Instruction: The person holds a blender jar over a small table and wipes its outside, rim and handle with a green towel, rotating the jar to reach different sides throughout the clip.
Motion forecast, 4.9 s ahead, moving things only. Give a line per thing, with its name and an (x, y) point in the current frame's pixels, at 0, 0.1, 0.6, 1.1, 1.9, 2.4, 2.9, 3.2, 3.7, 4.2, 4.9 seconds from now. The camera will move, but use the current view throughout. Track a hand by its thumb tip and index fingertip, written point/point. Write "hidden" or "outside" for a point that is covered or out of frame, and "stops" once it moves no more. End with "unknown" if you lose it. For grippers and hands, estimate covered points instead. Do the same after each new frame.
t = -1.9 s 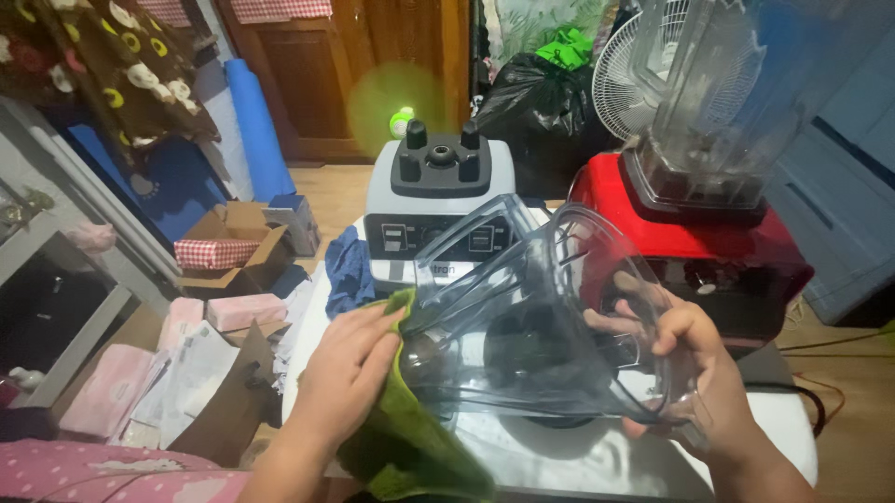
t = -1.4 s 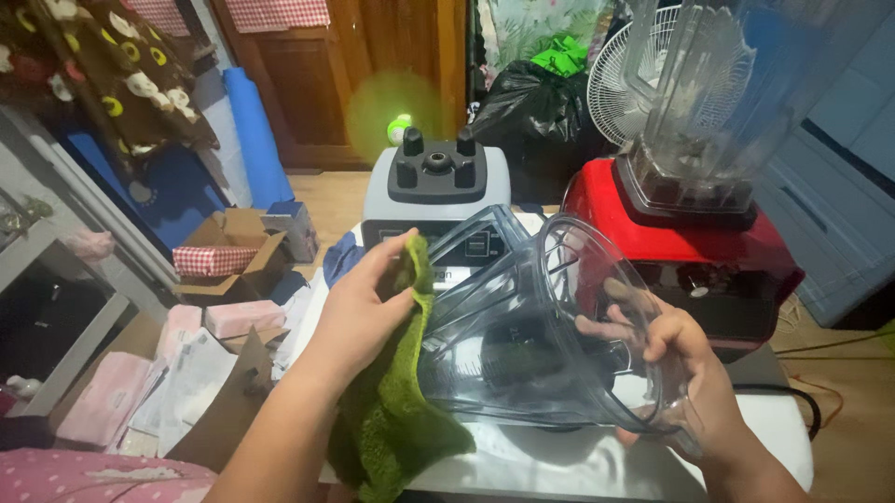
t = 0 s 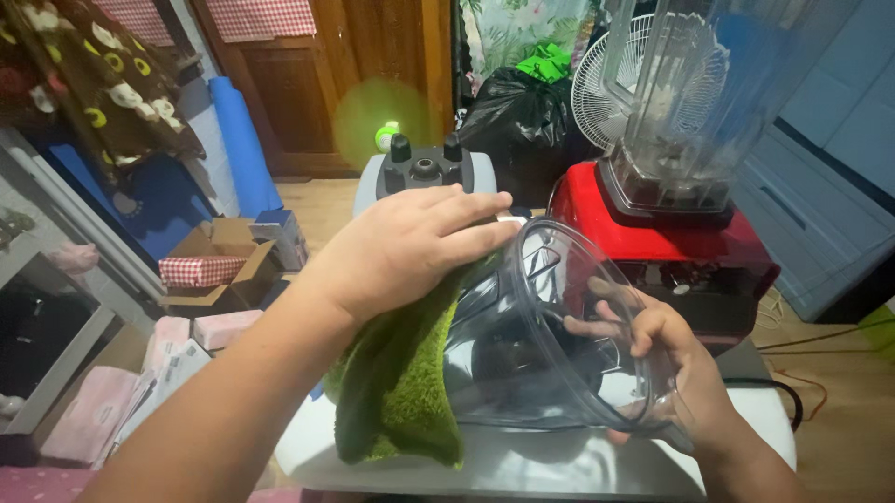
green towel: (399, 363) (395, 362) (389, 372) (381, 384) (390, 395) (410, 387) (388, 395) (403, 375) (405, 363) (391, 381) (389, 392)
left hand: (463, 246)/(506, 224) (460, 242)/(497, 215) (426, 266)/(428, 232) (400, 296)/(402, 270) (397, 323)/(401, 324) (418, 323)/(401, 268) (397, 360)/(387, 308) (452, 377)/(431, 301) (464, 389)/(440, 305) (393, 349)/(393, 296) (386, 358)/(390, 313)
right hand: (609, 440)/(635, 348) (614, 426)/(632, 344) (607, 428)/(631, 345) (603, 426)/(631, 343) (624, 411)/(641, 332) (634, 409)/(643, 337) (617, 411)/(640, 334) (617, 400)/(642, 334) (615, 405)/(636, 332) (627, 394)/(638, 327) (623, 407)/(644, 332)

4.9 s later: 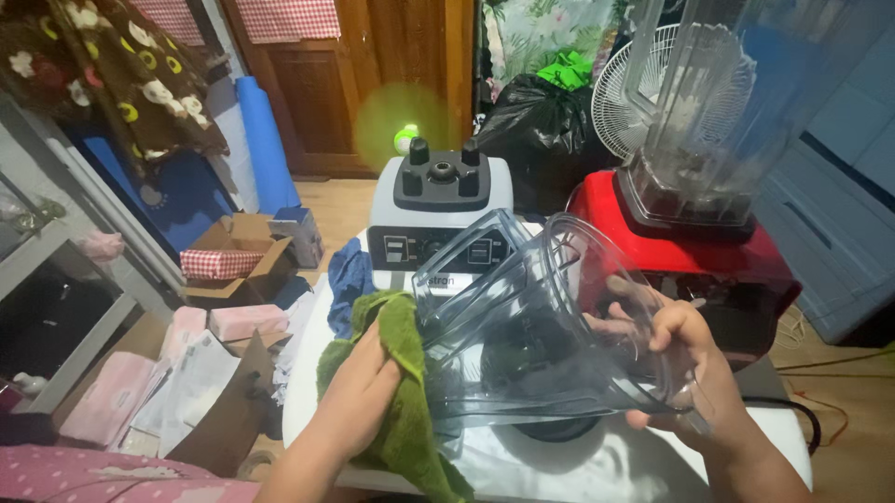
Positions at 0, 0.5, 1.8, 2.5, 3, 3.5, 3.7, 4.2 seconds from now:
green towel: (396, 391) (414, 392) (454, 374) (434, 384) (479, 360) (449, 374) (431, 386) (482, 361)
left hand: (395, 357)/(401, 313) (418, 369)/(410, 320) (496, 360)/(473, 301) (466, 363)/(446, 322) (537, 351)/(506, 288) (501, 363)/(470, 299) (466, 349)/(442, 319) (547, 368)/(503, 282)

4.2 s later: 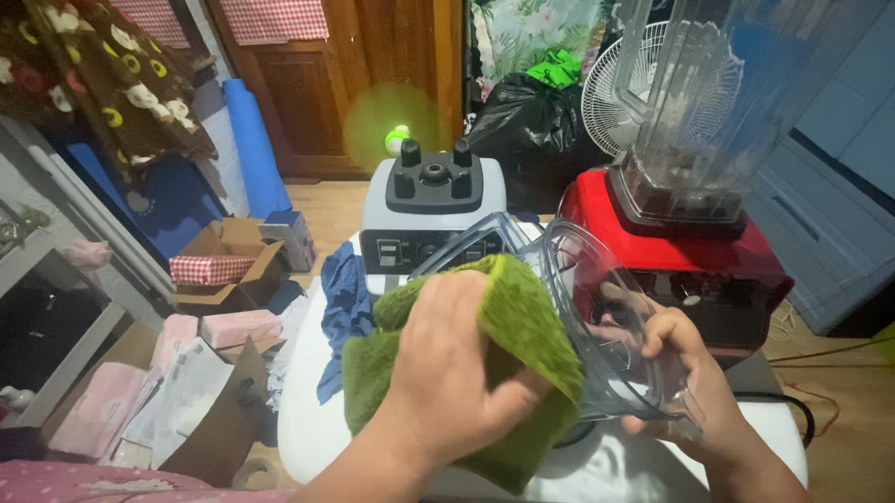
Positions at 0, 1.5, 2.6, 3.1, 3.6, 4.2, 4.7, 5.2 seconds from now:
clear blender jar: (534, 335) (534, 332) (535, 329) (533, 329) (531, 331) (524, 342) (534, 332) (529, 317)
green towel: (478, 366) (471, 353) (492, 369) (460, 360) (404, 389) (423, 332) (411, 353) (423, 359)
left hand: (544, 372)/(497, 286) (550, 426)/(553, 333) (578, 437)/(609, 430) (521, 393)/(499, 296) (398, 344)/(376, 336) (449, 253)/(455, 249) (451, 271)/(448, 244) (439, 301)/(421, 283)
right hand: (628, 423)/(649, 350) (622, 420)/(644, 347) (649, 398)/(645, 350) (617, 421)/(643, 349) (620, 426)/(642, 349) (628, 419)/(634, 353) (622, 407)/(639, 290) (627, 366)/(658, 274)

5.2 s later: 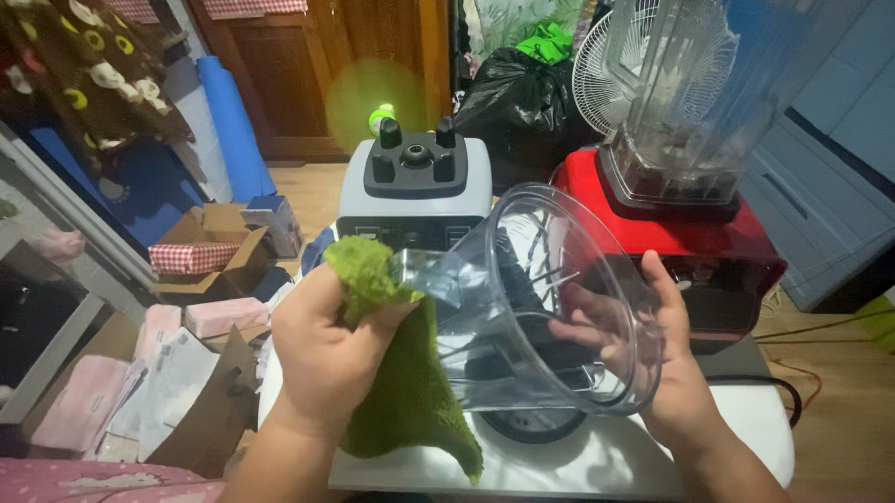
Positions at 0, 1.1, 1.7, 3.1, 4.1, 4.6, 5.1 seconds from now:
clear blender jar: (510, 307) (508, 325) (507, 317) (510, 331) (514, 333) (516, 340) (518, 341)
green towel: (396, 356) (383, 381) (377, 357) (416, 355) (458, 356) (458, 365) (457, 371)
left hand: (412, 293)/(393, 274) (432, 428)/(434, 386) (399, 285)/(386, 248) (500, 312)/(517, 245) (524, 397)/(577, 348) (533, 318)/(553, 236) (543, 253)/(541, 240)
right hand: (613, 356)/(647, 258) (618, 302)/(589, 252) (623, 275)/(584, 253) (622, 289)/(584, 263) (624, 289)/(588, 264) stops

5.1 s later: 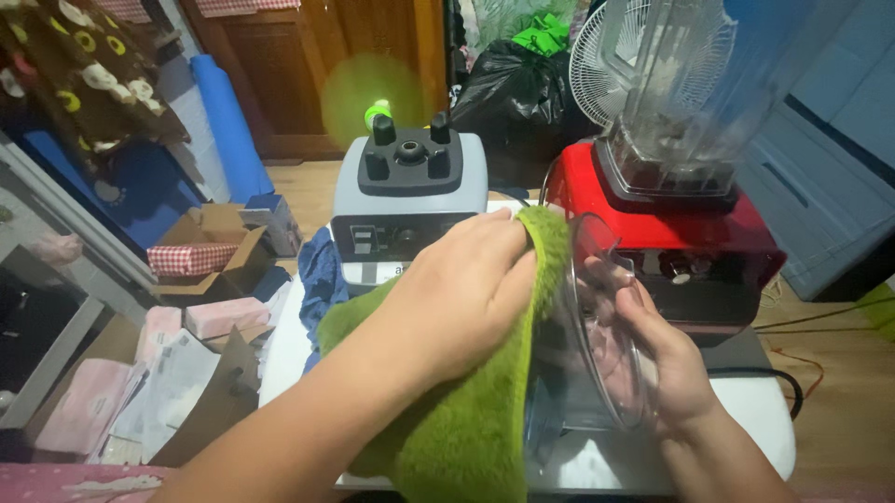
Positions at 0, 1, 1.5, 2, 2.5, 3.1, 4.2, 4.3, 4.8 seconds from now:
green towel: (454, 377) (425, 387) (365, 387) (414, 358) (382, 373) (361, 381) (351, 391) (350, 394) (395, 362)
left hand: (541, 256)/(538, 242) (479, 303)/(475, 277) (399, 329)/(404, 300) (500, 308)/(488, 263) (438, 326)/(452, 285) (418, 329)/(417, 296) (395, 342)/(372, 322) (389, 339)/(371, 323) (480, 314)/(470, 268)

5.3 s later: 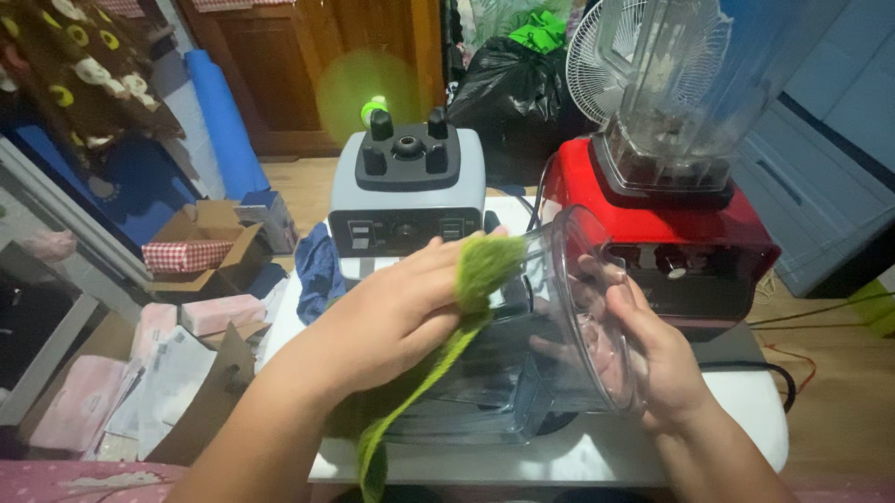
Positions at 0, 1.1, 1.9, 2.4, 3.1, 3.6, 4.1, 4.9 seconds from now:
green towel: (406, 363) (422, 341) (357, 357) (358, 390) (360, 404) (351, 369) (363, 404) (349, 364)
left hand: (457, 314)/(508, 263) (510, 319)/(542, 246) (357, 358)/(372, 319) (348, 347)/(354, 327) (341, 383)/(343, 320) (356, 304)/(362, 302) (348, 372)/(348, 311) (364, 290)/(368, 286)

